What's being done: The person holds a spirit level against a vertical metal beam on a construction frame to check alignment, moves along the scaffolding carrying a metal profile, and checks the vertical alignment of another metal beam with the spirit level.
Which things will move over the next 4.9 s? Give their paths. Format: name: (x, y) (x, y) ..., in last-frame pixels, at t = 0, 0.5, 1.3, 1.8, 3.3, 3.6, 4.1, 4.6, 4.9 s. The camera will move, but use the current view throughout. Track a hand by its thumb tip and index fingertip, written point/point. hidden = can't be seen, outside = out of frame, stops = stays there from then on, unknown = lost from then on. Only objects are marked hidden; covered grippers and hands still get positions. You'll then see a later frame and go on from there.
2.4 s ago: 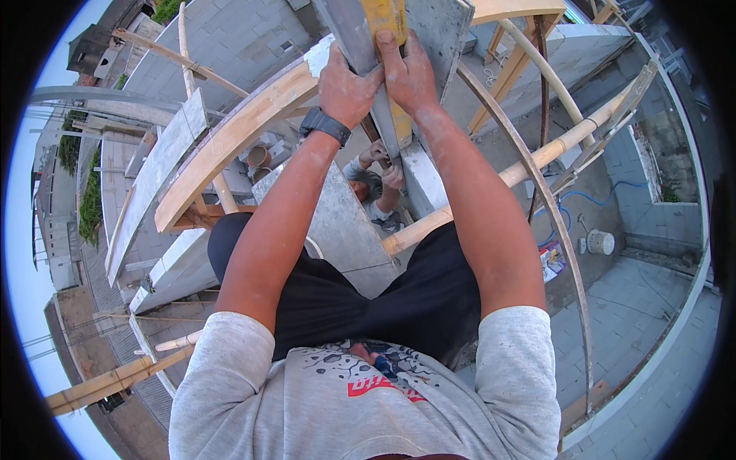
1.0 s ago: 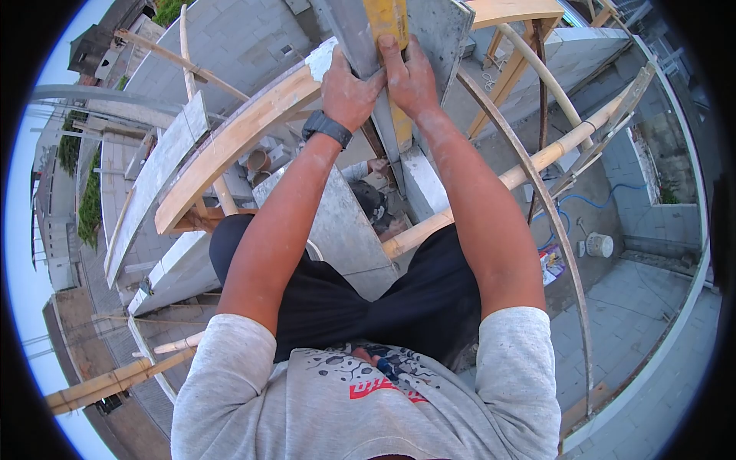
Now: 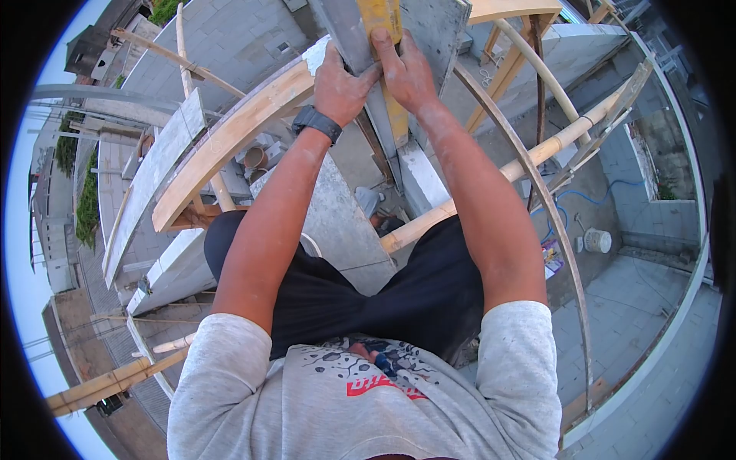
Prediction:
yellow spirit level: (381, 17) (385, 21) (392, 108) (389, 27) stops
left hand: (384, 65)/(355, 43) (386, 64)/(355, 42) (388, 59)/(360, 28) (386, 65)/(359, 44) stops

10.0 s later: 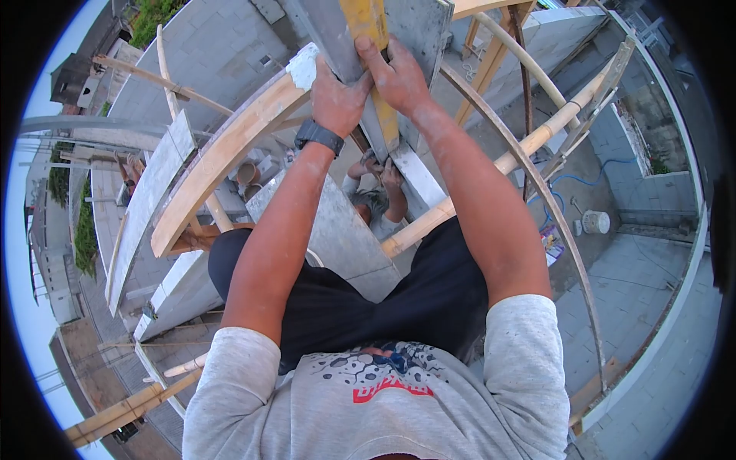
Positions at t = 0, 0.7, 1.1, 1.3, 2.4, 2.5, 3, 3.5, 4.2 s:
yellow spirit level: (367, 23) outside outside outside (345, 16) stops
left hand: (379, 71)/(341, 50) (373, 77)/(338, 54) (373, 77)/(337, 51) (372, 81)/(340, 50) (368, 82)/(350, 61) stops
right hand: (359, 46)/(385, 39) (352, 56)/(380, 43) (352, 56)/(378, 46) (351, 58)/(377, 47) (345, 61)/(369, 48) stops

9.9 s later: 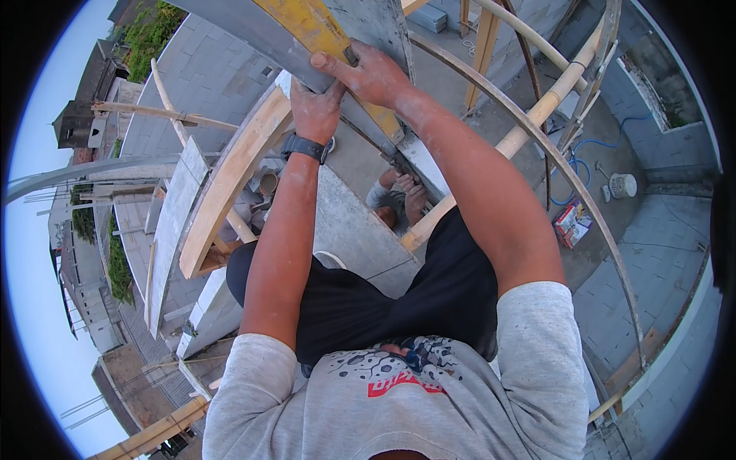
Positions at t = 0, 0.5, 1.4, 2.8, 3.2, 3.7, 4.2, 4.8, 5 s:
yellow spirit level: (317, 30) (318, 31) outside outside outside outside stops
right hand: (315, 68)/(337, 53) (314, 69)/(339, 53) (337, 54)/(349, 54) stops

